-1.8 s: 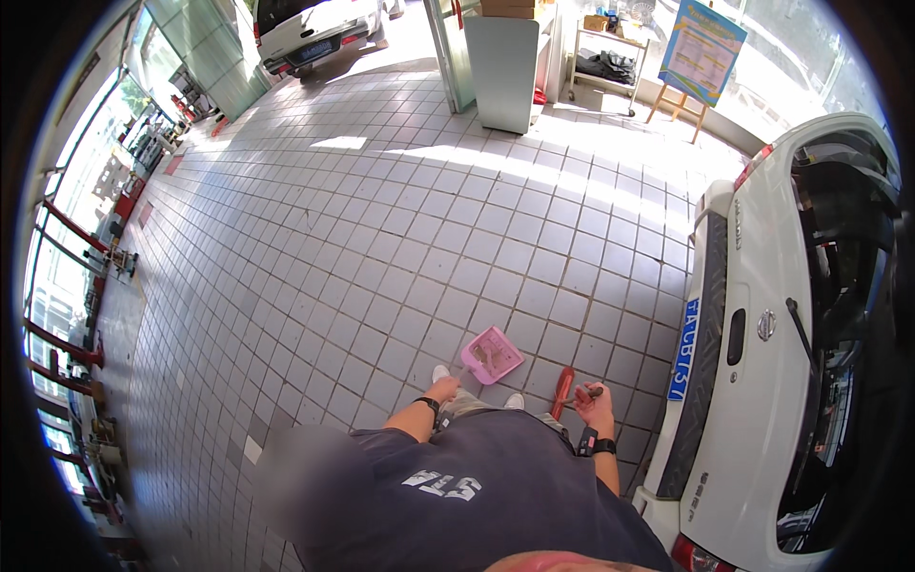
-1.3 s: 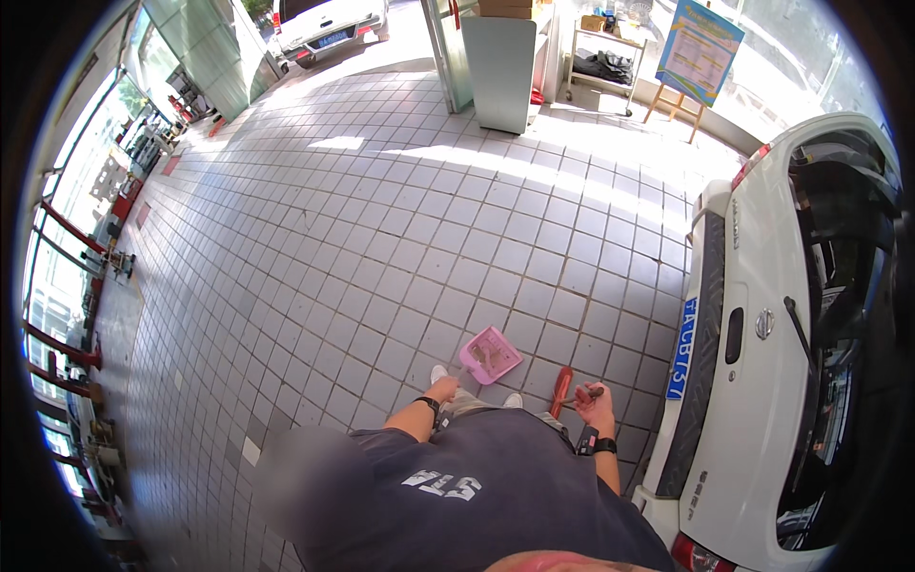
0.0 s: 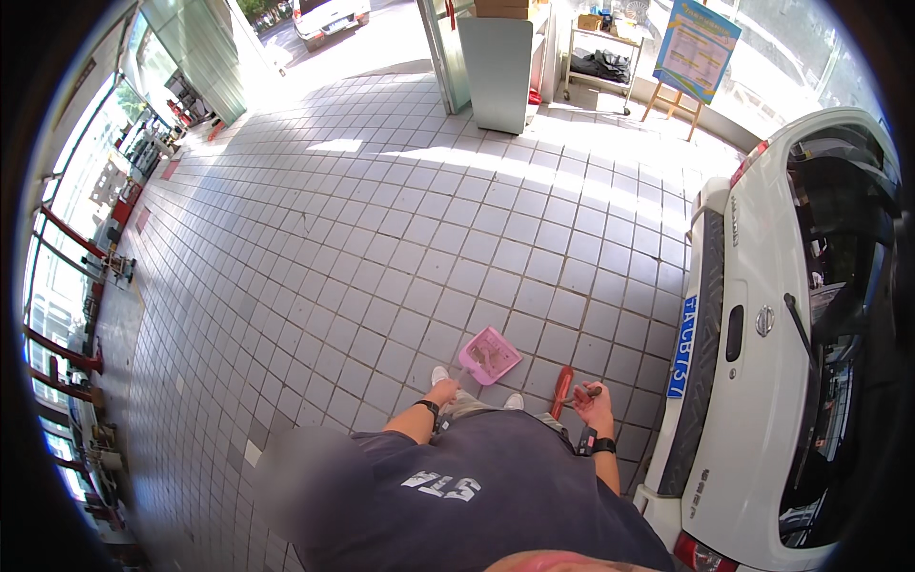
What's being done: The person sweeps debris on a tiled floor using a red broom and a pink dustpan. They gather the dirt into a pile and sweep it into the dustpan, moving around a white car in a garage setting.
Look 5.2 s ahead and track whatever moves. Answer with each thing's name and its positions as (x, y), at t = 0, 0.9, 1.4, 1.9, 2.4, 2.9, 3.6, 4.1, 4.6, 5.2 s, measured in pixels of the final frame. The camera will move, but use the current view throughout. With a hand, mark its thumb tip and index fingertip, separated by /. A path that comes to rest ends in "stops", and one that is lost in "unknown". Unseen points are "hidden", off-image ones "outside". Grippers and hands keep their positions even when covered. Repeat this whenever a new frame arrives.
pink long-handled dustpan: (488, 357) (485, 358) (481, 358) (483, 358) (482, 358) (483, 359) (497, 358) (486, 361) (444, 383) (434, 382)
red broom with wooden handle: (563, 395) (560, 394) (558, 394) (559, 395) (559, 394) (558, 399) (572, 407) (593, 444) (568, 434) (514, 405)
left hand: (453, 385)/(457, 387) (453, 385)/(457, 387) (452, 384)/(456, 387) (455, 381)/(453, 390) (454, 381)/(453, 387) (452, 379)/(454, 386) (455, 392)/(451, 386) (432, 391)/(433, 390) (395, 425)/(393, 424) (399, 435)/(402, 432)
right hand: (589, 386)/(583, 382) (589, 386)/(584, 382) (588, 386)/(583, 383) (587, 387)/(583, 384) (589, 388)/(584, 384) (583, 406)/(576, 404) (570, 493)/(572, 497) (573, 515)/(571, 519) (544, 469)/(544, 471) (545, 484)/(546, 486)

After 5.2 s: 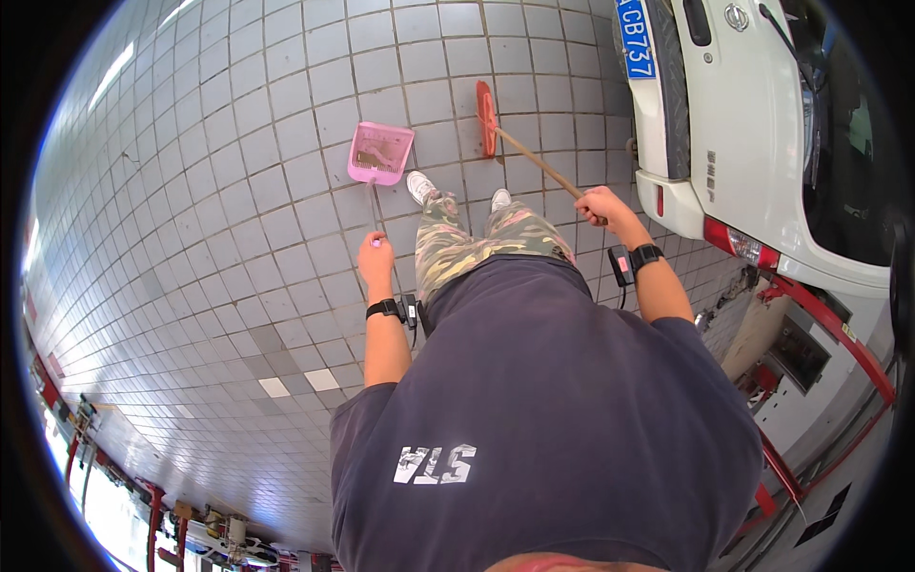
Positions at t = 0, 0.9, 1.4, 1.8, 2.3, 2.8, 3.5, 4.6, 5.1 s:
pink long-handled dustpan: (379, 156) (391, 149) (406, 150) stops
red broom with wooden handle: (496, 129) (534, 147) (599, 186) (601, 193) (562, 175) (629, 208) (581, 191) (614, 194) (580, 176)
right hand: (578, 204)/(582, 207) (574, 218)/(575, 221) (629, 264)/(632, 269) (597, 231)/(599, 236) (617, 261)/(620, 261) (625, 264)/(625, 269) (621, 287)/(622, 289) (639, 272)/(639, 273) (604, 252)/(603, 256)

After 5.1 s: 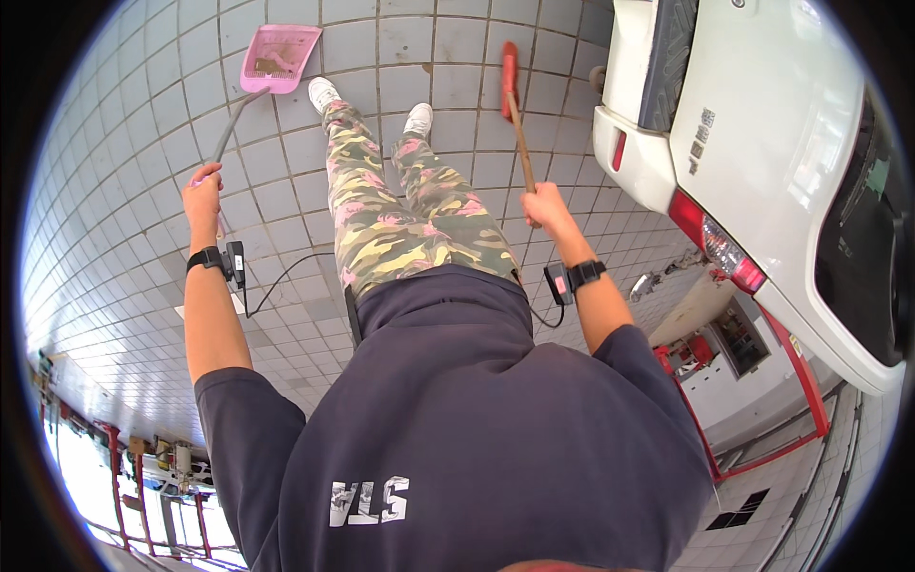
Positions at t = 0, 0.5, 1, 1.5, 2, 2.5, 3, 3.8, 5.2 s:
pink long-handled dustpan: (277, 61) (274, 62) (271, 65) (269, 65) (268, 65) (265, 64) (261, 65) (260, 66) (260, 73)
red broom with wooden handle: (510, 94) (563, 100) (485, 91) (561, 79) (506, 65) (502, 70) (545, 61) (539, 43) (468, 97)
right hand: (525, 200)/(524, 205) (569, 180)/(568, 186) (549, 222)/(550, 225) (562, 146)/(560, 155) (579, 183)/(579, 186) (525, 168)/(528, 174) (552, 147)/(558, 148) (540, 142)/(549, 141) (520, 167)/(525, 181)

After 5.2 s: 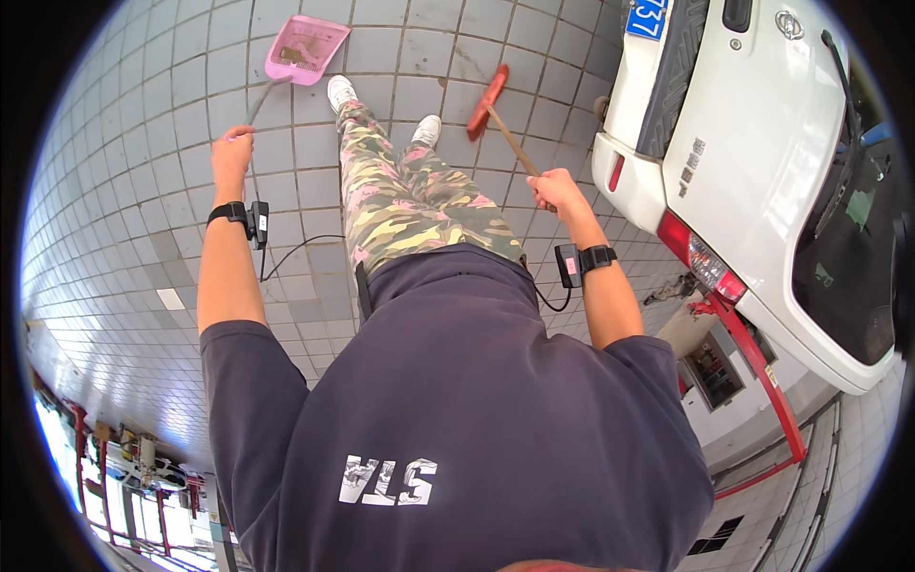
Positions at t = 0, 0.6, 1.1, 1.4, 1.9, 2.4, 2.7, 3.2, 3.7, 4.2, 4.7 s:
red broom with wooden handle: (490, 109) (530, 144) (474, 84) (500, 103) (485, 102) (475, 57) (505, 101) (448, 47) (492, 83) (444, 27) (478, 91)
right hand: (529, 177)/(534, 190) (567, 220)/(569, 229) (539, 168)/(541, 178) (576, 218)/(577, 229) (519, 148)/(524, 156) (568, 166)/(572, 179) (561, 194)/(566, 206) (526, 157)/(527, 168) (542, 186)/(545, 197) (528, 153)/(526, 163) (531, 181)/(536, 194)

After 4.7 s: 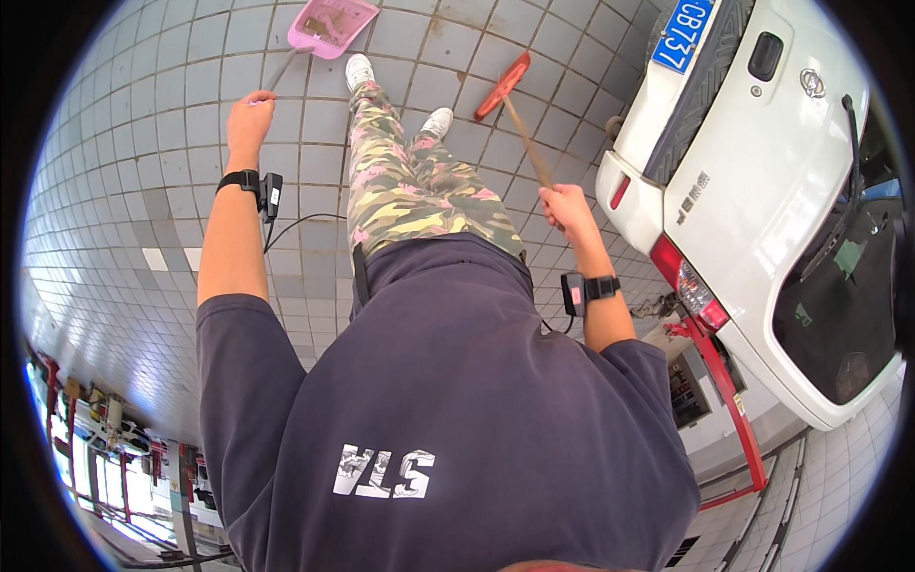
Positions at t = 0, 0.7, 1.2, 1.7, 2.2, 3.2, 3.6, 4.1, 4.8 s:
pink long-handled dustpan: (330, 26) (330, 24) (329, 24) (330, 20) (329, 20) (327, 22) (327, 20) (324, 17) (310, 14)
red broom with wooden handle: (505, 94) (498, 55) (471, 56) (508, 44) (546, 88) (491, 72) (507, 32) (475, 67) (501, 27)
right hand: (542, 190)/(545, 203) (559, 193)/(554, 198) (523, 146)/(522, 156) (580, 188)/(572, 192) (559, 180)/(559, 192) (533, 164)/(529, 172) (552, 178)/(547, 183) (532, 134)/(531, 142) (590, 148)/(582, 153)

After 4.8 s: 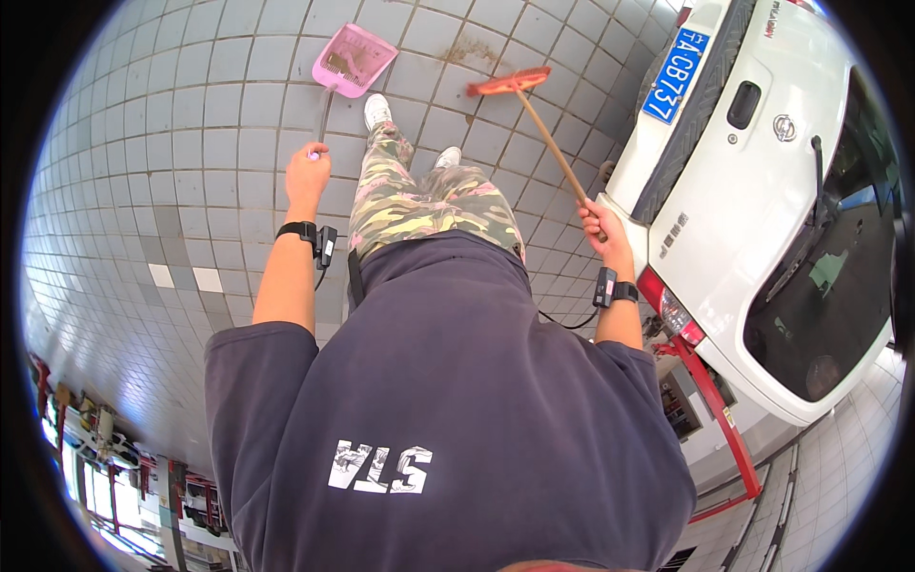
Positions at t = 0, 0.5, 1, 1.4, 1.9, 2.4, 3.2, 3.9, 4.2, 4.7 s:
pink long-handled dustpan: (352, 63) (357, 62) (359, 125) (383, 181) (413, 211) (405, 192) (410, 165) (426, 163) (426, 164) (417, 156)
red broom with wooden handle: (518, 90) (556, 99) (546, 46) (589, 81) (492, 62) (591, 77) (532, 56) (614, 44) (544, 35) (570, 18)
left hand: (323, 156)/(324, 149) (324, 174)/(324, 166) (376, 235)/(370, 229) (411, 275)/(404, 269) (442, 294)/(435, 288) (443, 291)/(436, 285) (441, 282)/(434, 277) (450, 288)/(443, 282) (450, 278)/(443, 273) (453, 259)/(447, 254)
right hand: (588, 200)/(581, 203) (572, 145)/(570, 153) (619, 127)/(626, 137) (613, 110)/(617, 118) (562, 88)/(569, 93) (646, 117)/(649, 124) (602, 129)/(606, 137) (609, 84)/(610, 87) (566, 100)/(566, 101) (631, 75)/(637, 83)

